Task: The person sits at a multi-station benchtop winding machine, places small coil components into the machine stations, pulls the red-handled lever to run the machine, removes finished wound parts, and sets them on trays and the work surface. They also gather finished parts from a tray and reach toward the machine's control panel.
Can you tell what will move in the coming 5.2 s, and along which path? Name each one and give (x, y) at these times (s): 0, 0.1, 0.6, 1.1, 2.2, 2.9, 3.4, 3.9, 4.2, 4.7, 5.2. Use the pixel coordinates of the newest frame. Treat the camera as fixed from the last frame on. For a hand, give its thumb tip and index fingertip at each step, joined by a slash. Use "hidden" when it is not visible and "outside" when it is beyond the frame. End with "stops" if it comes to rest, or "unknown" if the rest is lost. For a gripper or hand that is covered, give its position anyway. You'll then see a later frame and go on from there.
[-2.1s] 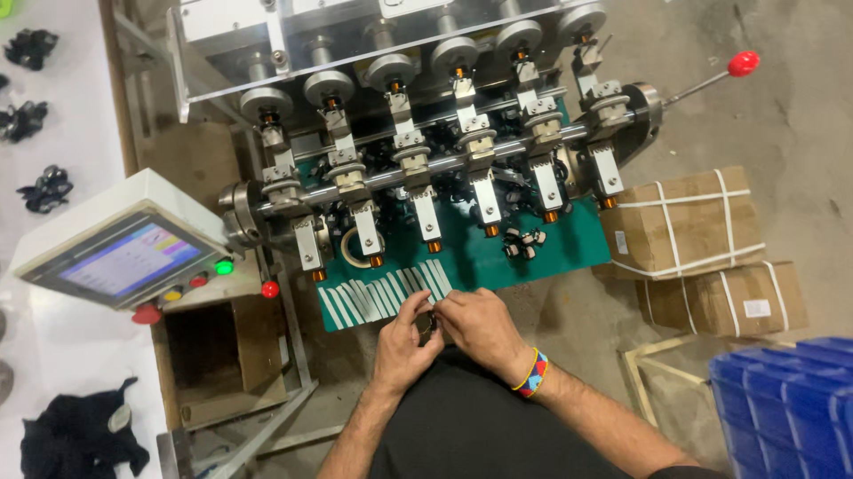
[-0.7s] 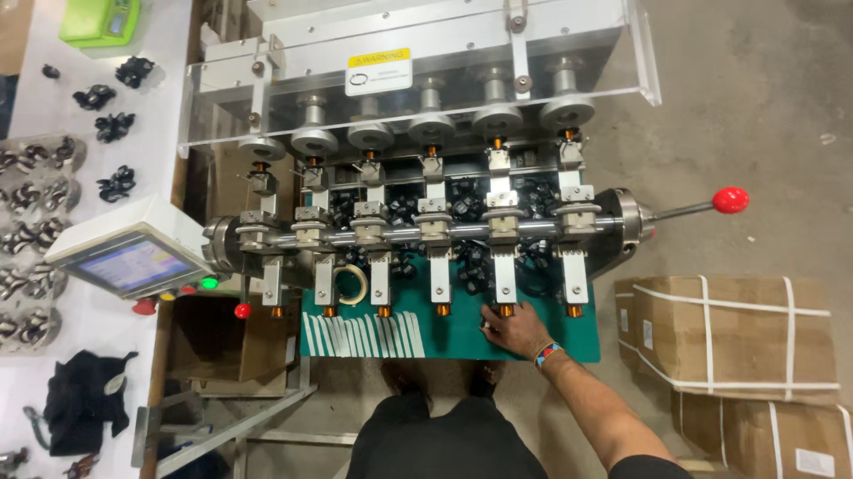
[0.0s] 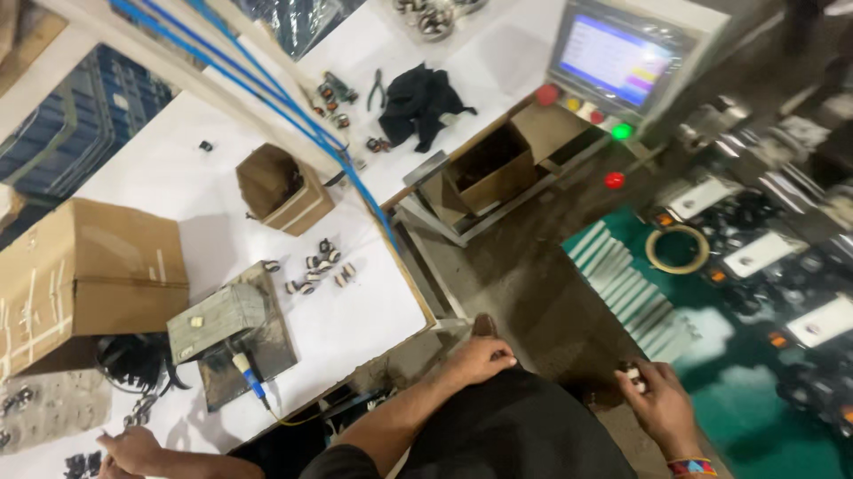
black cloth: (420, 106) (420, 106) (420, 106) (429, 106) (570, 306) (731, 401) (649, 351) (456, 145) (428, 106) (428, 106) hidden
roll of masking tape: (677, 249) (677, 249) (677, 249) (677, 249) (677, 249) (677, 249) (677, 249) (677, 249) (682, 248) (670, 355) (685, 475)
bunch of taped coils: (632, 378) (568, 348) (355, 304) hidden hidden hidden hidden hidden hidden hidden hidden
left hand: (517, 361)/(514, 354) (500, 364)/(499, 357) (407, 290)/(419, 280) (463, 122)/(447, 85) (580, 282)/(599, 301) (602, 349)/(601, 340) (661, 348)/(672, 338) (471, 119)/(452, 126) (480, 128)/(465, 107) (653, 347)/(669, 327) (739, 450)/(745, 432)
right hand: (619, 374)/(632, 358) (559, 353)/(566, 332) (369, 311)/(360, 296) (610, 402)/(628, 400) (559, 313)/(560, 314) (738, 373)/(740, 377) (654, 342)/(637, 340) (654, 273)/(661, 269) (688, 261)/(705, 243) (652, 364)/(665, 366) (718, 474)/(681, 464)

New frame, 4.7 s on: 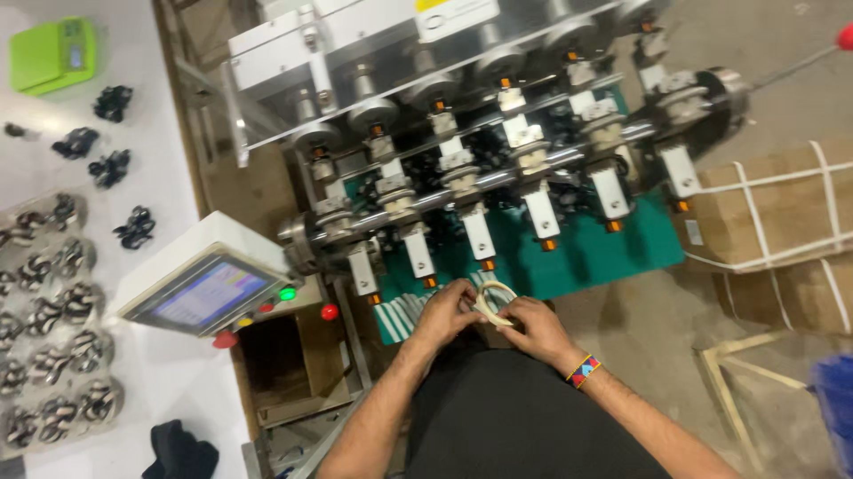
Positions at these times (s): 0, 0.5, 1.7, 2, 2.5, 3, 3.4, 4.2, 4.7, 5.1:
roll of masking tape: (496, 303) (601, 320) (578, 317) (586, 324) (592, 313) (592, 321) (594, 320) (578, 336) (567, 318) (563, 325)
strip of masking tape: hidden (583, 293) (580, 276) stops
left hand: (485, 320)/(471, 298) (581, 278)/(567, 269) (573, 259)/(550, 243) (590, 312)/(577, 303) (573, 267)/(559, 260) (571, 274)/(555, 248) (570, 276)/(555, 261) (575, 329)/(560, 310) (565, 273)/(551, 254) (550, 305)/(539, 295)
right hand: (499, 329)/(502, 318) (598, 304)/(588, 324) (590, 320)/(580, 330) (590, 327)/(585, 331) (584, 288)/(576, 306) (588, 301)/(582, 319) (593, 298)/(585, 316) (578, 339)/(577, 328) (564, 297)/(559, 319) (559, 320)/(554, 329)

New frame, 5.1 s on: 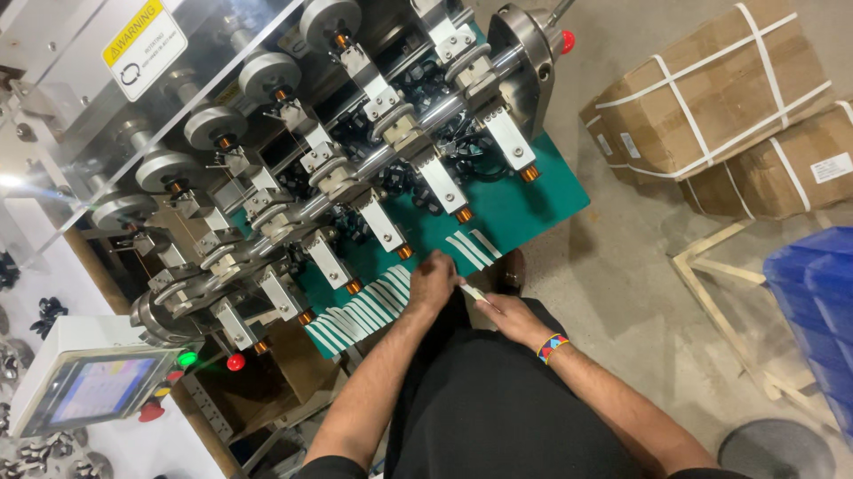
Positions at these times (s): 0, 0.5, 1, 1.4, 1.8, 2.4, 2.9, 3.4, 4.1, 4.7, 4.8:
roll of masking tape: (480, 298) (473, 298) (472, 293) (461, 303) (461, 303) (457, 302) (457, 313) (451, 325) (461, 306) (315, 264) (315, 264)
strip of masking tape: (465, 286) (456, 257) (456, 257) (456, 257) (456, 257) (456, 257) (456, 257) (456, 257) (456, 257) hidden hidden
strip of masking tape: hidden hidden hidden (449, 291) (440, 268) (440, 268) (440, 268) (440, 268) hidden hidden hidden
left hand: (466, 278)/(453, 271) (462, 283)/(432, 254) (447, 249)/(431, 241) (447, 283)/(433, 278) (433, 272)/(412, 253) (429, 265)/(410, 252) (418, 260)/(412, 260) (450, 325)/(435, 312) (411, 294)/(402, 288) (389, 336)/(389, 335) (392, 332)/(394, 332)
right hand: (467, 299)/(471, 305) (451, 299)/(456, 300) (457, 284)/(466, 307) (451, 302)/(450, 313) (442, 300)/(453, 306) (442, 287)/(453, 308) (443, 290)/(442, 306) (430, 342)/(434, 324) (440, 327)/(446, 316) (430, 187)/(427, 178) (476, 156)/(477, 146)

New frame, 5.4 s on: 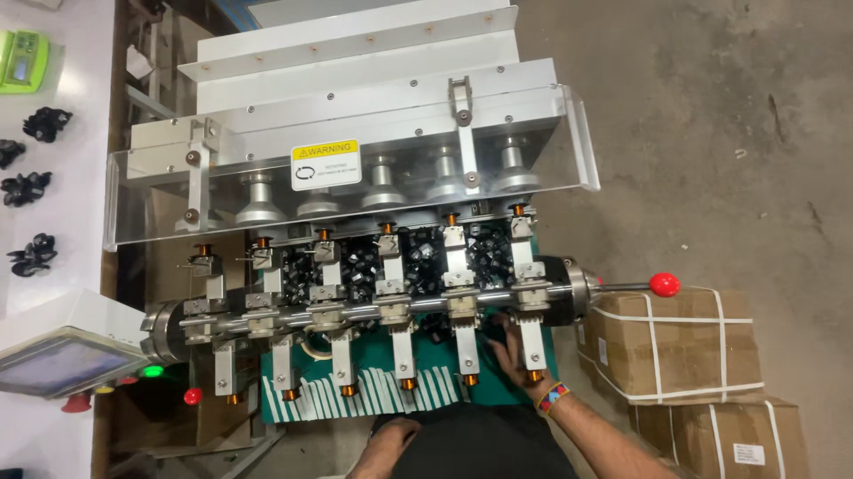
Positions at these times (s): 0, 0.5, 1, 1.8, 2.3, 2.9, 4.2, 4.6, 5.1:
black-handled scissors: hidden (730, 367) (586, 261) (579, 282) (546, 325) (431, 289) (392, 325) (398, 346) (305, 321)
left hand: (419, 431)/(421, 426) (486, 297)/(486, 292) (514, 231)/(504, 235) (441, 230)/(431, 238) (457, 251)/(455, 254) (383, 262)/(372, 267) (321, 259)/(315, 258) (351, 272)/(351, 269) (242, 260)/(237, 260)
right hand: (490, 343)/(496, 319) (715, 387)/(688, 317) (596, 274)/(578, 238) (594, 303)/(577, 251) (561, 345)/(540, 302) (450, 311)/(437, 263) (413, 342)/(399, 304) (426, 363)/(408, 323) (319, 339)/(313, 303)

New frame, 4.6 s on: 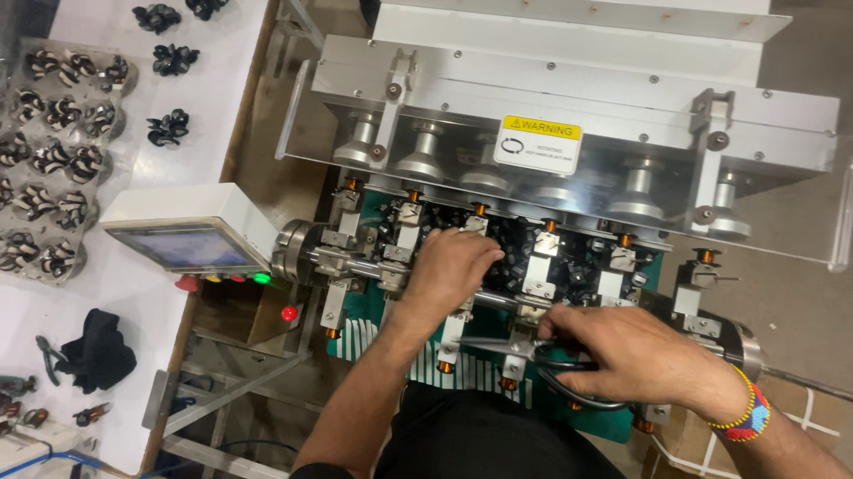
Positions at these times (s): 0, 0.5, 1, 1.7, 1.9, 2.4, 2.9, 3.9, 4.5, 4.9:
black-handled scissors: (536, 351) (438, 289) (440, 313) (462, 413) (527, 434) hidden hidden hidden hidden hidden
small copper coil: (645, 424) (645, 424) (645, 424) (645, 424) (645, 424) (645, 424) (645, 424) (455, 413) (475, 397) (472, 402)
left hand: (500, 256)/(496, 252) (396, 208)/(391, 206) (386, 229)/(389, 224) (359, 219)/(358, 219) (371, 217)/(369, 216) (564, 359)/(554, 340) (568, 420)/(558, 411) (445, 421)/(462, 398) (470, 403)/(478, 378) (468, 411)/(468, 382)
right hand: (567, 381)/(551, 331) (450, 312)/(451, 274) (454, 340)/(453, 292) (478, 438)/(471, 409) (520, 434)/(519, 412) (587, 340)/(601, 311) (599, 452)/(597, 433) (475, 445)/(454, 457) (468, 434)/(469, 426) (530, 380)/(528, 375)

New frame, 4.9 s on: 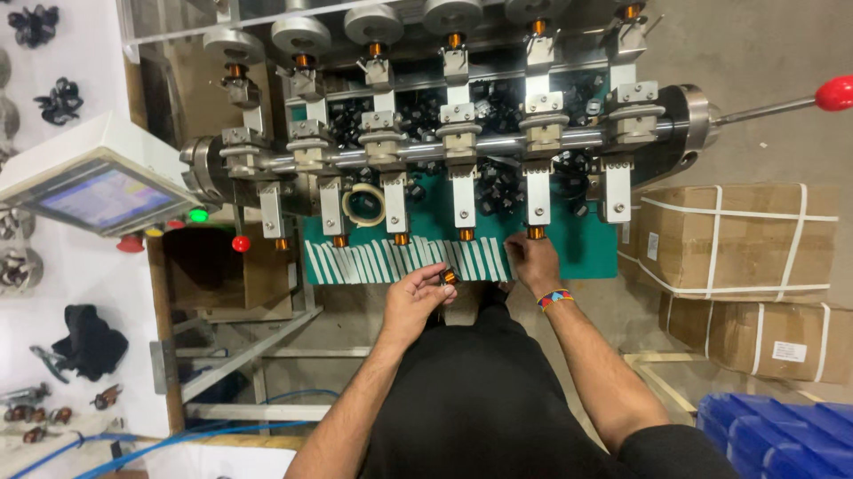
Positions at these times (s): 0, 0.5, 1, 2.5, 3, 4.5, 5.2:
small copper coil: (448, 277) (466, 273) (422, 305) hidden (546, 249) stops
small copper coil: (536, 233) (536, 233) (536, 233) (536, 233) (494, 302) (439, 283) (404, 297)
strip of masking tape: (509, 259) (472, 308) (409, 311) hidden hidden hidden hidden
strip of masking tape: (498, 259) (498, 259) (498, 259) (498, 259) (498, 259) (485, 251) (422, 304)
left hand: (448, 289)/(444, 264) (460, 296)/(465, 270) (404, 303)/(423, 294) (480, 244)/(481, 249) (473, 320)/(479, 290) (441, 296)/(433, 269) (405, 297)/(416, 277)
right hand: (505, 245)/(503, 242) (470, 285)/(471, 263) (432, 307)/(431, 303) (553, 247)/(549, 232) (503, 285)/(498, 320) (478, 263)/(478, 258) (437, 314)/(437, 309)

